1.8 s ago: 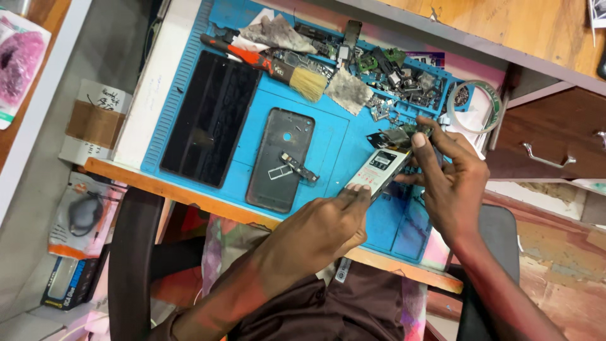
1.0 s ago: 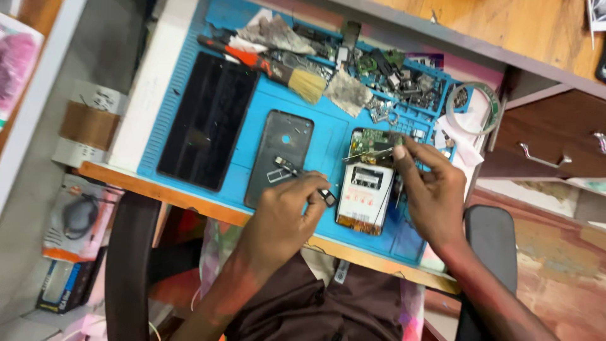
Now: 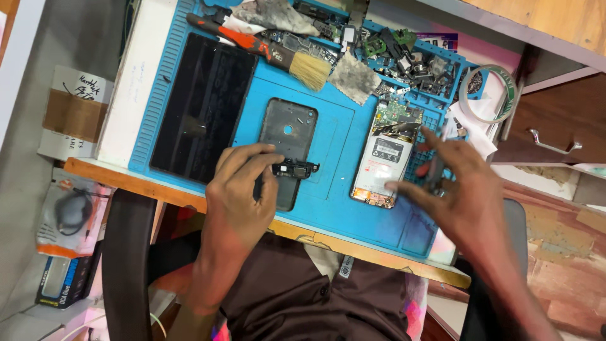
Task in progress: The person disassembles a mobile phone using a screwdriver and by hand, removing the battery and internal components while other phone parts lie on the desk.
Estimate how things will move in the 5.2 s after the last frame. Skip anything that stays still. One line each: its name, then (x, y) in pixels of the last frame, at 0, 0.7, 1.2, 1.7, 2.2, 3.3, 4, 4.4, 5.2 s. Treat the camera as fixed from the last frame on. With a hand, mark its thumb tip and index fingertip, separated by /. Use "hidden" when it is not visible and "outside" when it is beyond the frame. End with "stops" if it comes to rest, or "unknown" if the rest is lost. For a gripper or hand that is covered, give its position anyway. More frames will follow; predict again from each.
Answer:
opened phone body with white battery: (386, 154) (386, 154) (386, 154) (386, 154) (385, 159) (459, 282) (467, 278) (464, 280) (451, 275)
left hand: (270, 170)/(278, 156) (359, 216)/(359, 198) (380, 221)/(396, 203) (381, 172)/(412, 93) (421, 183)/(411, 96) (490, 233)/(491, 203) (480, 257)/(478, 233) (473, 258)/(475, 234) (463, 238)/(465, 207)
right hand: (396, 187)/(424, 127) (404, 194)/(418, 142) (419, 178)/(423, 144) (393, 194)/(415, 168) (366, 207)/(417, 171) (500, 238)/(503, 217) (493, 260)/(505, 241) (491, 259)/(504, 242) (513, 239)/(522, 200)

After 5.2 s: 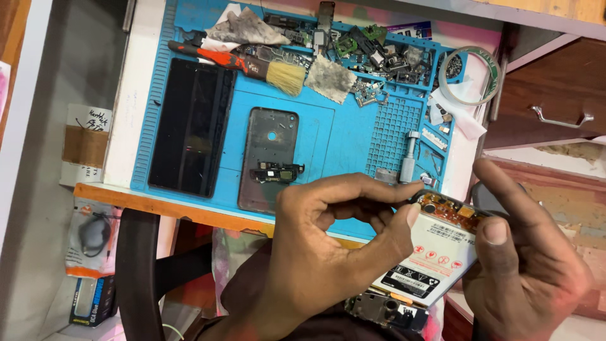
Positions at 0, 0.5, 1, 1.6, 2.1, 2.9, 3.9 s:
opened phone body with white battery: (423, 260) (437, 259) (434, 250) (430, 247) (426, 250) (426, 249) (464, 234)
left hand: (414, 220)/(419, 189) (420, 227)/(420, 205) (424, 221)/(427, 174) (414, 212)/(415, 180) (402, 222)/(418, 197) (397, 218)/(413, 194) (427, 242)/(432, 211)
right hand: (486, 218)/(498, 178) (491, 229)/(505, 192) (485, 221)/(498, 185) (475, 230)/(484, 200) (479, 233)/(487, 203) (473, 223)/(479, 201) (449, 228)/(469, 215)

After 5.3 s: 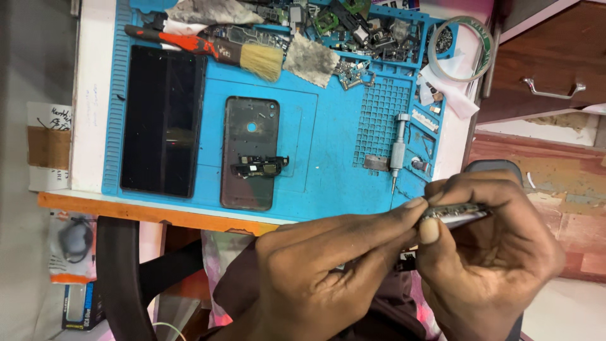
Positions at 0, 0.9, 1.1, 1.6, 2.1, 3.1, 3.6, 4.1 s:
opened phone body with white battery: (454, 216) (372, 196) (371, 196) (344, 166) (316, 108) (325, 123) (325, 121) (345, 134)
left hand: (413, 228)/(412, 196) (330, 149)/(335, 140) (331, 147)/(333, 140) (303, 117)/(316, 101) (245, 115)/(249, 99) (291, 161)/(293, 149) (294, 171)/(295, 146) (301, 184)/(303, 161)
right hand: (423, 204)/(438, 202) (399, 194)/(418, 134) (395, 191)/(414, 132) (354, 143)/(354, 88) (423, 113)/(387, 90) (403, 120)/(414, 77) (373, 137)/(369, 114) (378, 129)/(402, 56)

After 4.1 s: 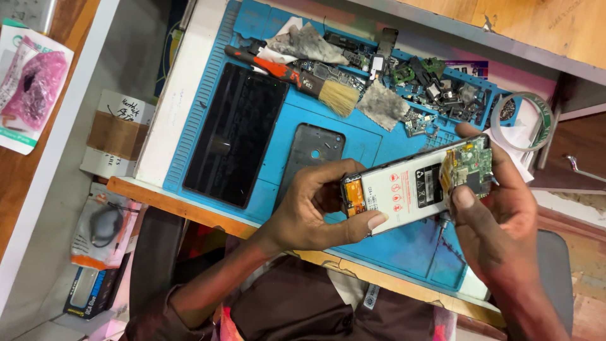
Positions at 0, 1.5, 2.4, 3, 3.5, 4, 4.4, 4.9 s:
opened phone body with white battery: (417, 188) (412, 200) (442, 207) (429, 208) (420, 207) (421, 201) (416, 204) (418, 206)
left hand: (375, 225)/(373, 202) (371, 228)/(379, 212) (361, 243)/(362, 233) (373, 251)/(384, 243) (369, 233)/(372, 238) (374, 210)/(388, 208) (380, 220)/(387, 210) (377, 230)/(383, 219)
right hand: (446, 189)/(475, 130) (450, 176)/(443, 141) (488, 185)/(520, 133) (454, 186)/(462, 141) (433, 182)/(430, 154) (441, 177)/(439, 149) (438, 177)/(430, 153) (435, 178)/(414, 160)

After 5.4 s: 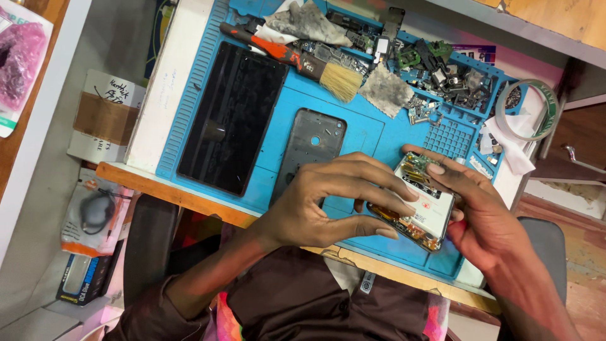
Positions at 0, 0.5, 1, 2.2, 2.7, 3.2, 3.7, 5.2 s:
opened phone body with white battery: (421, 201) (419, 201) (417, 200) (417, 199) (417, 200) (430, 191) (436, 182) (406, 200)
left hand: (385, 238)/(395, 215) (385, 234)/(394, 214) (376, 232)/(391, 209) (381, 227)/(390, 210) (384, 232)/(390, 212) (385, 229)/(383, 226) (375, 198)/(386, 202) (386, 234)/(382, 211)
right hand: (432, 170)/(409, 152) (432, 171)/(410, 155) (430, 172)/(408, 154) (432, 169)/(409, 154) (433, 170)/(410, 154) (454, 161)/(445, 132) (467, 158)/(465, 126) (426, 173)/(403, 159)

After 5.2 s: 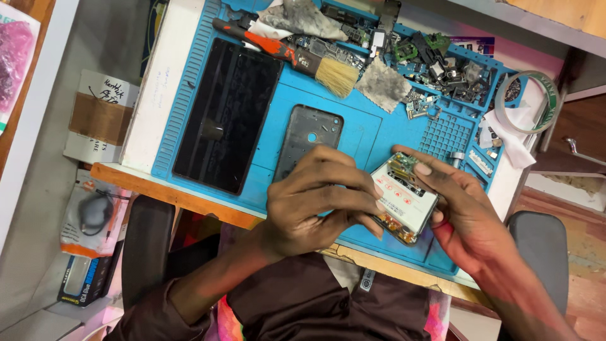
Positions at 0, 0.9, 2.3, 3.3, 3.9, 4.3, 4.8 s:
opened phone body with white battery: (402, 196) (403, 200) (417, 177) (426, 168) (430, 178) (431, 172) (409, 180)
left hand: (381, 231)/(377, 208) (382, 248)/(369, 182) (378, 209)/(380, 201) (385, 233)/(380, 220) (389, 241)/(385, 226) (389, 242)/(387, 228) (389, 193)/(396, 173)
right hand: (423, 168)/(399, 154) (430, 166)/(410, 140) (457, 149)/(446, 114) (431, 181)/(506, 101) (453, 174)/(490, 142) (432, 196)/(466, 167) (447, 177)/(474, 125)

